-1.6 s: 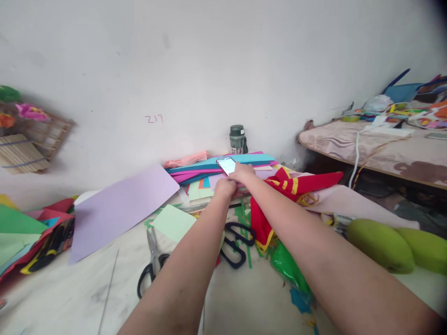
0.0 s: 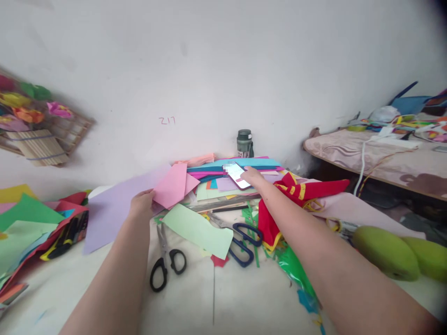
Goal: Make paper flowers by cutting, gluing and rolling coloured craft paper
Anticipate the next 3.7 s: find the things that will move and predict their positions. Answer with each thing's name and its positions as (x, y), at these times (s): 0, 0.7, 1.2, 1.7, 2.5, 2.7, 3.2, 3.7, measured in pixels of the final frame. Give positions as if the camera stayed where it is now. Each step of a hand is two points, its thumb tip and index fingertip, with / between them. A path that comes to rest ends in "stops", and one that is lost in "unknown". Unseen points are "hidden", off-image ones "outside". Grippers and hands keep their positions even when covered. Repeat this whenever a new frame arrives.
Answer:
pink craft paper sheet: (175, 185) (175, 187) (175, 188) (175, 187) (164, 194) (146, 214) (132, 260) (146, 268)
left hand: (157, 193)/(156, 189) (159, 199)/(154, 196) (158, 199)/(155, 196) (157, 199)/(155, 195) (139, 217)/(140, 209) (135, 248)/(149, 229) (43, 330)/(82, 305) (83, 321)/(102, 315)
right hand: (241, 177)/(244, 169) (232, 174)/(242, 167) (230, 179)/(241, 166) (229, 177)/(241, 165) (176, 193)/(179, 189) (149, 216)/(155, 209) (187, 224)/(191, 224) (203, 217)/(210, 232)

